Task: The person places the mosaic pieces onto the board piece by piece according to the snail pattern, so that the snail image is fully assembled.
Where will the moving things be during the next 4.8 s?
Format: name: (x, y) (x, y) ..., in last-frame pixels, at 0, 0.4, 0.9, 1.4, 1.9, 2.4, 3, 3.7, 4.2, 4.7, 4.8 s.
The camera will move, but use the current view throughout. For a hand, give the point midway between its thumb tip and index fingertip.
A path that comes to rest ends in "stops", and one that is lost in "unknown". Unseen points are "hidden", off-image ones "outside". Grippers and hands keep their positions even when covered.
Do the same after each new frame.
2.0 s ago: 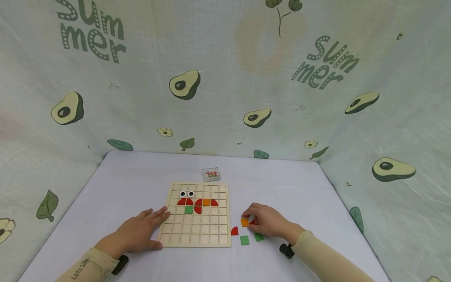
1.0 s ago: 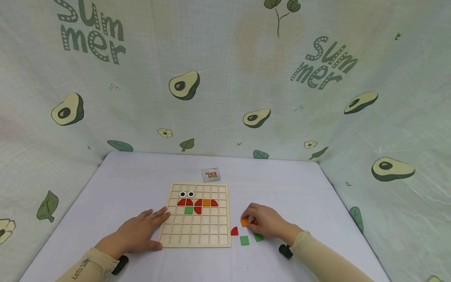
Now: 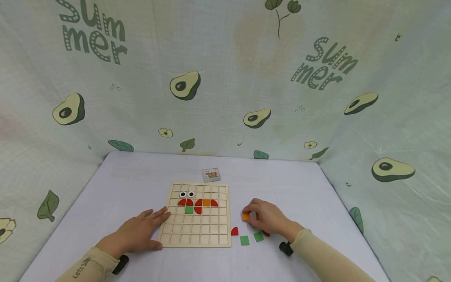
orange square tile: (246, 217) (240, 211) (218, 208) (207, 211) stops
right hand: (247, 221) (241, 215) (217, 211) (207, 214) (206, 214) (207, 213) (234, 217) (255, 223) stops

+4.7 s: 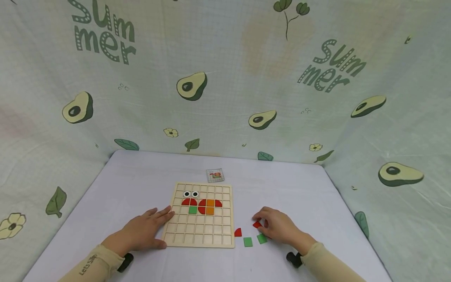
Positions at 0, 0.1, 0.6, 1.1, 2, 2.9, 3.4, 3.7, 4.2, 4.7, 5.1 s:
red quarter-circle tile: (257, 225) (257, 225) (256, 224) (256, 219) (261, 217) (261, 218) (261, 218) (261, 218) (260, 218) (256, 215) (233, 211)
right hand: (258, 228) (257, 228) (257, 228) (256, 223) (260, 222) (262, 222) (261, 224) (262, 223) (262, 224) (257, 220) (234, 216)

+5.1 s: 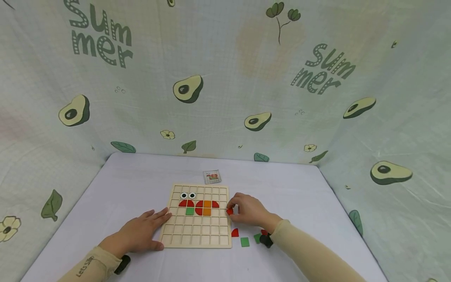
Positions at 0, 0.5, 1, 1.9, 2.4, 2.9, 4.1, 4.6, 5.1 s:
red quarter-circle tile: (230, 211) (217, 211) stops
red quarter-circle tile: (235, 233) (235, 233) (235, 233) (235, 233) (235, 233) (235, 233) (235, 233) (237, 228) (239, 222)
right hand: (230, 216) (217, 216) (216, 215) (217, 214) (229, 217) (245, 222) (242, 232) (240, 231) (238, 227)

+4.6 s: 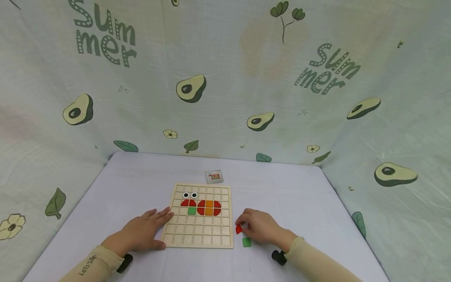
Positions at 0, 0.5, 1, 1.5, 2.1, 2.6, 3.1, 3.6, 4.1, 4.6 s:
red quarter-circle tile: (239, 229) (241, 222) (241, 224) (242, 222) (238, 216) (208, 212) (192, 219) stops
right hand: (242, 231) (240, 227) (243, 228) (244, 227) (238, 221) (208, 217) (191, 223) (190, 223) (210, 223) (248, 226)

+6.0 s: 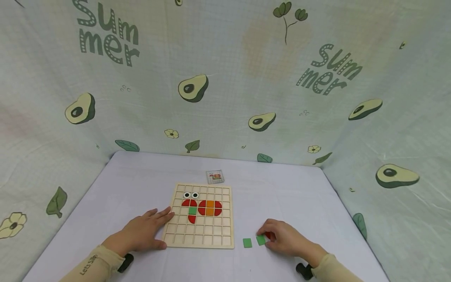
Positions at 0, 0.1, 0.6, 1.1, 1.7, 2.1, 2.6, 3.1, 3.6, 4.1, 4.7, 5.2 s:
green square tile: (261, 240) (261, 240) (258, 238) (256, 227) (227, 214) (210, 215) (201, 219) stops
right hand: (264, 244) (263, 244) (259, 242) (257, 230) (229, 218) (211, 220) (202, 222) (202, 222) (201, 222) (212, 220) (247, 241) (248, 248)

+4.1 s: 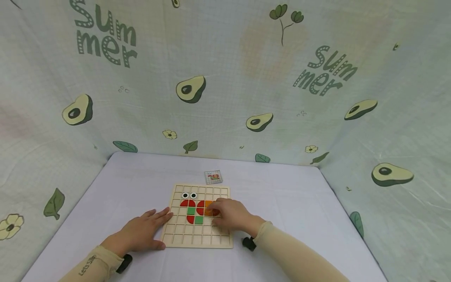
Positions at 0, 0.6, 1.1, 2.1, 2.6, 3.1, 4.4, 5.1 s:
green square tile: (246, 242) (246, 242) (246, 242) (247, 238) (246, 231) (237, 223) (208, 220) (208, 221)
right hand: (211, 219) (245, 240) (246, 247) (249, 243) (249, 235) (239, 226) (210, 223) (213, 222)

